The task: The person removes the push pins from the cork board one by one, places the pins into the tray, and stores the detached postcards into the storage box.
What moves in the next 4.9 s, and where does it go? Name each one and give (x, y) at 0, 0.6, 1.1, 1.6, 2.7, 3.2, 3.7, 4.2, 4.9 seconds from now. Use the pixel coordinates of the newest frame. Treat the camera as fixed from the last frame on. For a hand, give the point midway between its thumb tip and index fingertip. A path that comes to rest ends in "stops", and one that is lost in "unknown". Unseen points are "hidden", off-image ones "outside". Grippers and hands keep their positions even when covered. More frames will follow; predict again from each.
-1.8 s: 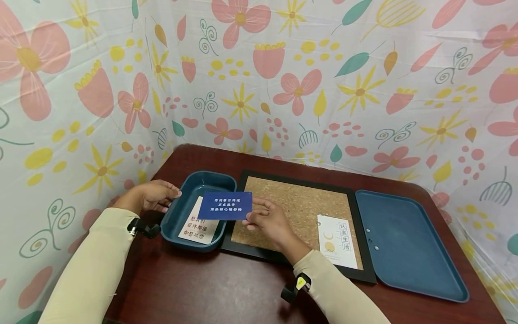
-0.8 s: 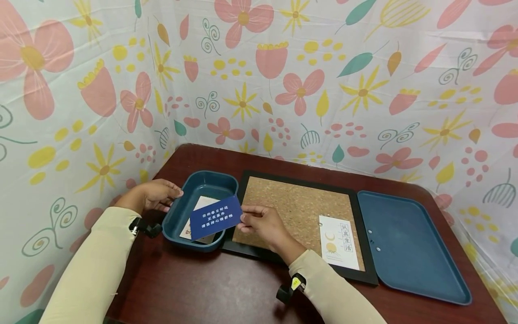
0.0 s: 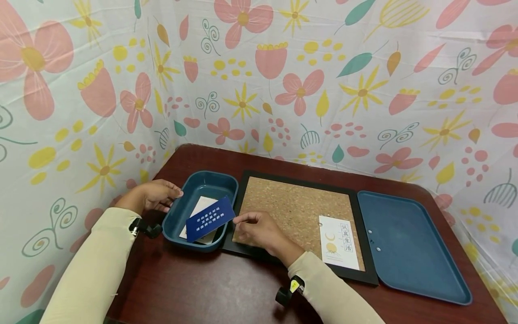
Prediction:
dark blue postcard with white text: (210, 219) (203, 205) stops
left hand: (192, 196) (192, 195) (192, 195) (191, 185) (254, 199) (279, 230) (296, 251) (308, 263) (325, 270)
right hand: (245, 222) (247, 220) (255, 219) (268, 217) (290, 219) (304, 222) (314, 226) (323, 227) (332, 227)

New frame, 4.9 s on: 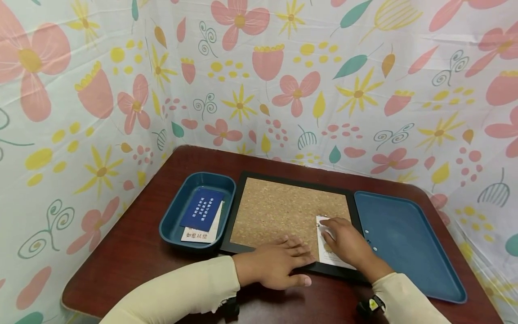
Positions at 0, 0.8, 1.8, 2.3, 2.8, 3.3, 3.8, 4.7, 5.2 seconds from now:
small metal push pin: (319, 224) (319, 224) (318, 223) (318, 223) (318, 222) (325, 221) (335, 223) (350, 227) (359, 230)
left hand: (322, 269) (335, 271) stops
right hand: (329, 227) (328, 225) (325, 226) (327, 224) (327, 220) (332, 221) (342, 223) (358, 228) (367, 231)

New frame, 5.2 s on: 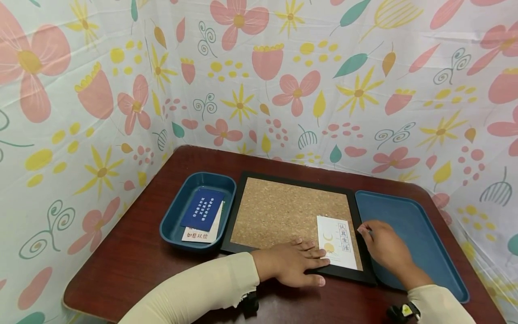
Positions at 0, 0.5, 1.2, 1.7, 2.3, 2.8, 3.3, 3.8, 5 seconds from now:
white postcard with yellow moons: (337, 242) (337, 242) (337, 242) (337, 242) (337, 242) (336, 241) (330, 237) (329, 233) (337, 232)
small metal push pin: (360, 229) (368, 233) (375, 239) (374, 245) stops
right hand: (367, 231) (375, 234) (383, 238) (380, 238) (363, 248) (359, 251) (355, 244) (356, 239) (355, 238)

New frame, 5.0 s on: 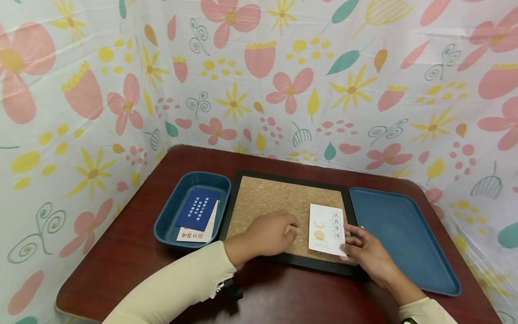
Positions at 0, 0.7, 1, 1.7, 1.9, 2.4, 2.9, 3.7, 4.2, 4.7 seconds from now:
white postcard with yellow moons: (327, 229) (328, 229) (328, 230) (321, 225) (318, 224) (311, 222) (309, 221) (298, 218) (290, 218) (283, 216)
left hand: (307, 230) (225, 186) (188, 184) (187, 197) stops
right hand: (349, 235) (351, 235) (350, 235) (345, 231) (342, 229) (335, 227) (333, 227) (322, 224) (314, 224) (306, 222)

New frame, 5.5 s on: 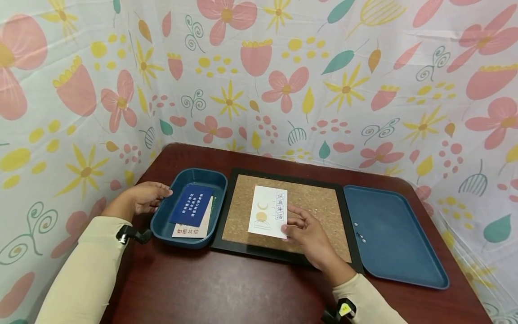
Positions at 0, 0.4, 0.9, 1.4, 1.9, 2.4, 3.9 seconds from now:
white postcard with yellow moons: (269, 212) (262, 211) (256, 210) (249, 209) (241, 209) (231, 210) (209, 209)
right hand: (292, 217) (286, 216) (279, 216) (273, 215) (265, 214) (255, 214) (233, 212)

